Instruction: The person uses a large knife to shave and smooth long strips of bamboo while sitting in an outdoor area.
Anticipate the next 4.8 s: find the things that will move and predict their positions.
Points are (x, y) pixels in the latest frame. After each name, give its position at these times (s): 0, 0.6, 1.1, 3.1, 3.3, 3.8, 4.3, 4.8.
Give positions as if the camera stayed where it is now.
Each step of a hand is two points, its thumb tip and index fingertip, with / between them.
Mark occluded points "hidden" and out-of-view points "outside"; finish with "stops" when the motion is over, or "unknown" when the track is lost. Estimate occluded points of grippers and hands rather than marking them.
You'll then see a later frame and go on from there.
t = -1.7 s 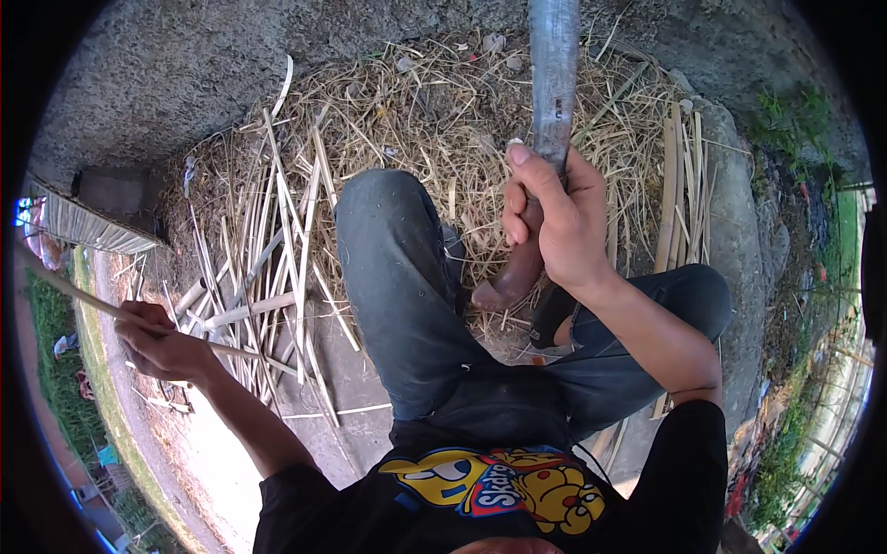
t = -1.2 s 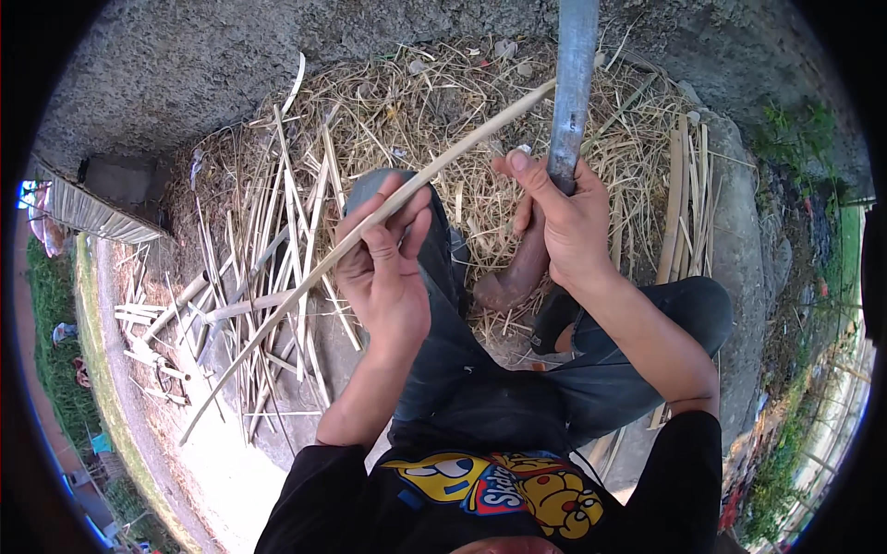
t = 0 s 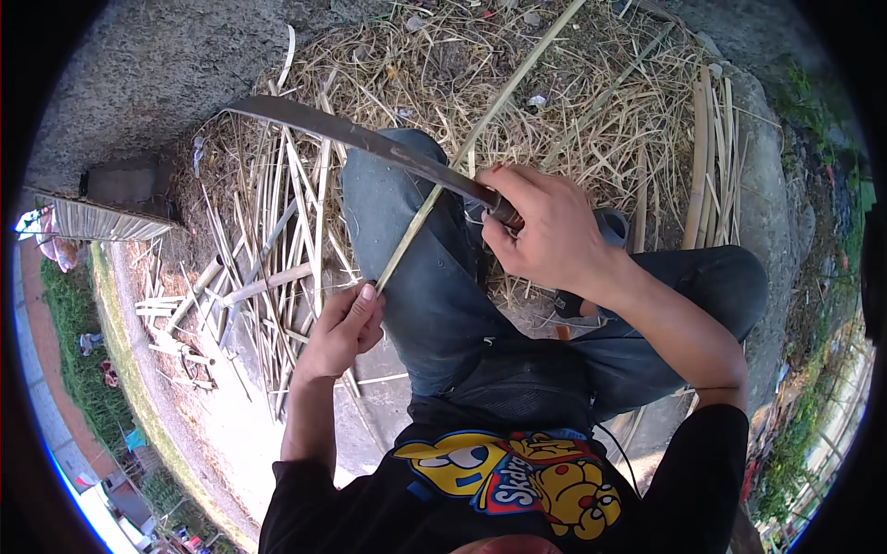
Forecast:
large knife with wooden handle: (416, 163) (428, 166) (424, 194) (466, 122) (441, 196) (691, 66) (644, 60) (637, 55)
thin bamboo strip: (462, 152) (445, 141) (453, 148) (474, 153) (452, 153) (426, 156) (430, 170) (458, 162)
left hand: (370, 280)/(374, 314) (355, 289)/(357, 327) (352, 310)/(351, 341) (340, 332)/(339, 348) (338, 332)/(338, 344) (323, 352)/(326, 361) (331, 336)/(333, 344) (355, 277)/(357, 294)
right hand: (491, 211)/(491, 184) (495, 191)/(534, 169) (491, 202)/(531, 173) (519, 170)/(560, 163) (485, 226)/(521, 190) (690, 58)/(686, 98) (648, 60)/(639, 104) (629, 81)/(618, 84)

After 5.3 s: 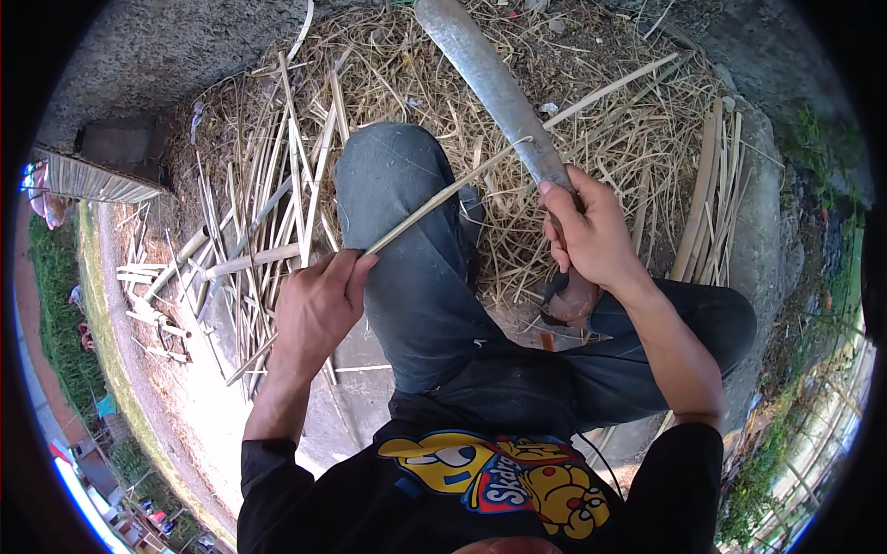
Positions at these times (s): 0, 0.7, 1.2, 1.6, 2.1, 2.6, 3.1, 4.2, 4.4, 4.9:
large knife with wooden handle: (524, 132) (475, 159) (473, 153) (477, 156) (502, 154) (522, 140) (589, 138) (785, 381) (833, 366) (777, 217)
thin bamboo strip: (437, 201) (434, 205) (442, 206) (434, 221) (474, 194) (495, 164) (485, 119) hidden hidden hidden
left hand: (370, 254)/(353, 257) (385, 250)/(363, 268) (397, 247)/(376, 263) (303, 320)/(293, 288) (331, 302)/(328, 283) (363, 277)/(358, 263) (340, 268)/(353, 271) (409, 9)/(409, 4) (571, 73)/(562, 67) (537, 185)/(530, 175)
right hand: (544, 177)/(543, 194) (494, 206)/(494, 222) (487, 199)/(488, 218) (482, 206)/(485, 226) (516, 214)/(515, 226) (517, 208)/(515, 222) (579, 263)/(579, 268) (751, 383)/(750, 379) (801, 355)/(802, 348) (742, 251)/(742, 248)

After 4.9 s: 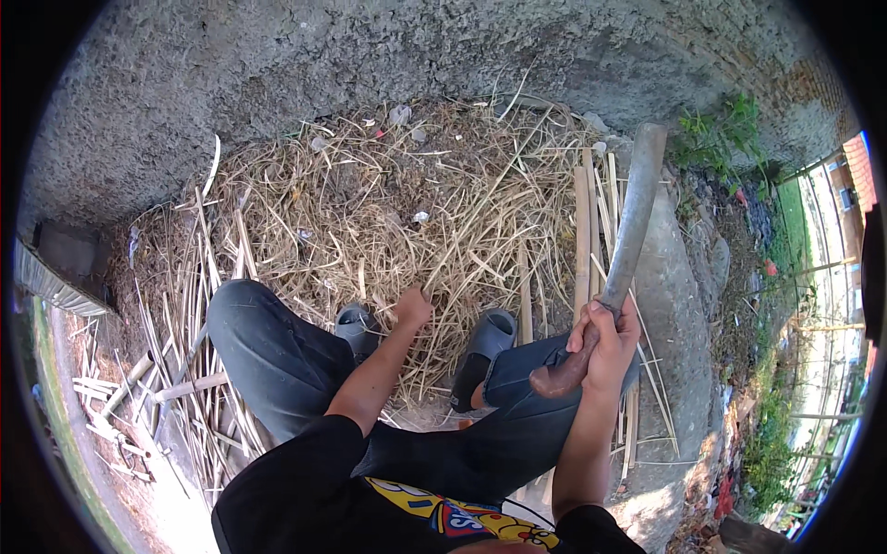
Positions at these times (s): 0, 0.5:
large knife with wooden handle: (628, 252) (608, 256)
long pale bamboo strip: (482, 205) (472, 172)
left hand: (426, 290)/(419, 281) (409, 238)/(407, 232)

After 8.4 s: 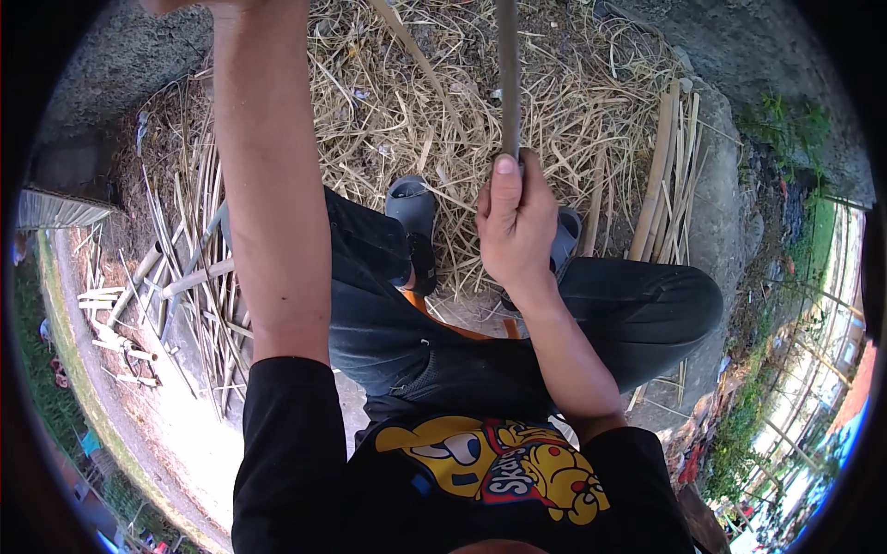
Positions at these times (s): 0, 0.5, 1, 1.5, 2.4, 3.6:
large knife with wooden handle: (509, 97) (506, 84) (454, 106) (434, 120) (337, 227) (391, 192)
long pale bamboo strip: hidden (389, 34) (401, 38) (306, 53) (361, 216) (414, 175)
right hand: (505, 156)/(491, 173) (495, 143)/(486, 163) (453, 173)/(459, 181) (448, 159)/(447, 186) (406, 298)/(441, 263) (455, 223)/(504, 188)

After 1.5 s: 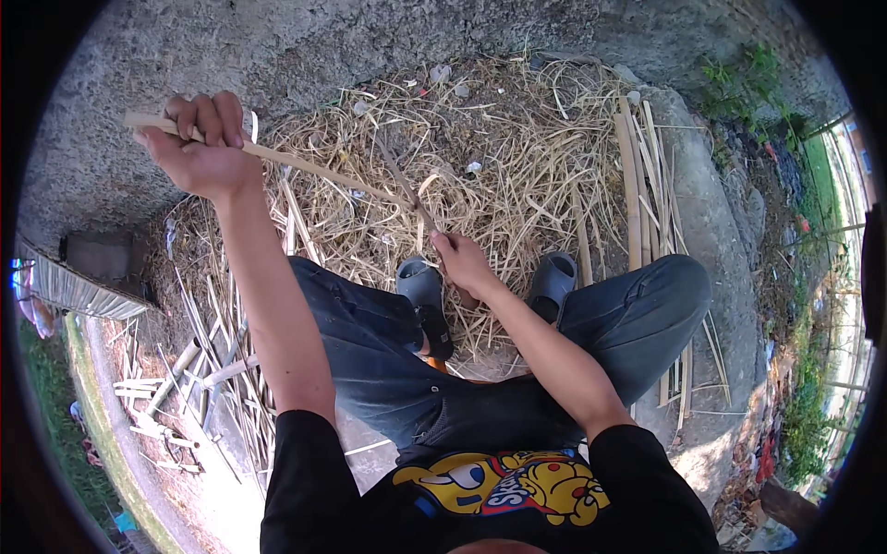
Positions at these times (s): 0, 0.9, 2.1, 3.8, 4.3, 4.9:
large knife with wooden handle: (416, 201) (343, 290) (384, 260) (640, 73) (494, 90) (508, 79)
long pale bamboo strip: (298, 163) (362, 280) (398, 243) (439, 202) (403, 195) (398, 235)
left hand: (129, 136)/(190, 123) (201, 428)/(175, 437) (336, 355)/(341, 370) (312, 355)/(311, 371) (314, 353)/(312, 384) (301, 389)/(300, 413)
right hand: (433, 231)/(440, 255) (405, 340)/(430, 309) (437, 275)/(470, 238) (635, 84)/(641, 117) (538, 140)/(555, 174) (538, 119)/(573, 153)

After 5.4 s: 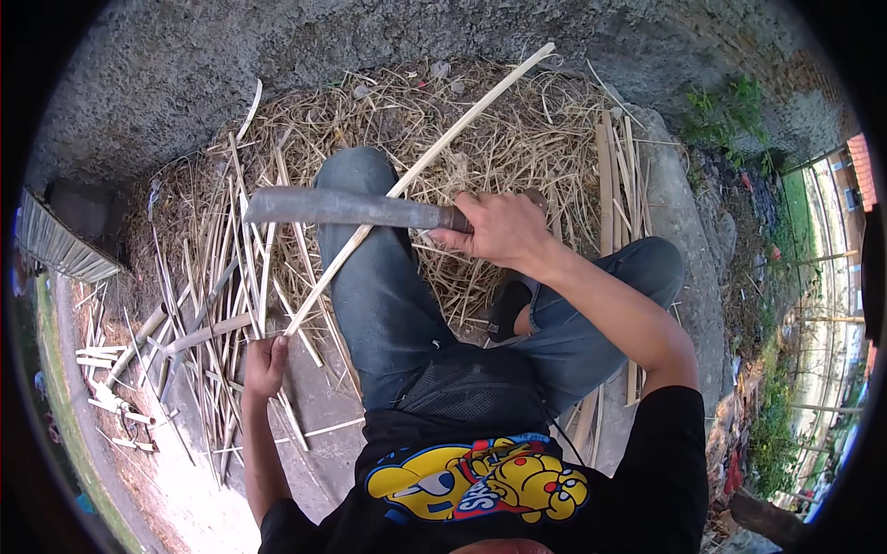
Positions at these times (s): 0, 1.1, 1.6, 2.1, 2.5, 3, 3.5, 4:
large knife with wooden handle: (395, 212) (655, 88) (521, 98) (359, 207) (468, 87) (447, 97) (401, 149) (515, 129)
long pale bamboo strip: (405, 181) (353, 187) (367, 183) (367, 179) (359, 185) (360, 189) (424, 203) (396, 188)
left hand: (283, 333)/(278, 357) (263, 360)/(262, 385) (261, 339)/(257, 366) (285, 325)/(281, 327) (282, 336)/(279, 333) (281, 347)/(277, 335) (314, 334)/(315, 335) (305, 333)/(314, 339)
right hand: (444, 221)/(482, 206) (658, 105)/(646, 133) (544, 130)/(560, 157) (403, 241)/(444, 232) (461, 139)/(487, 157) (463, 138)/(489, 151) (431, 188)/(458, 203) (520, 147)/(495, 185)

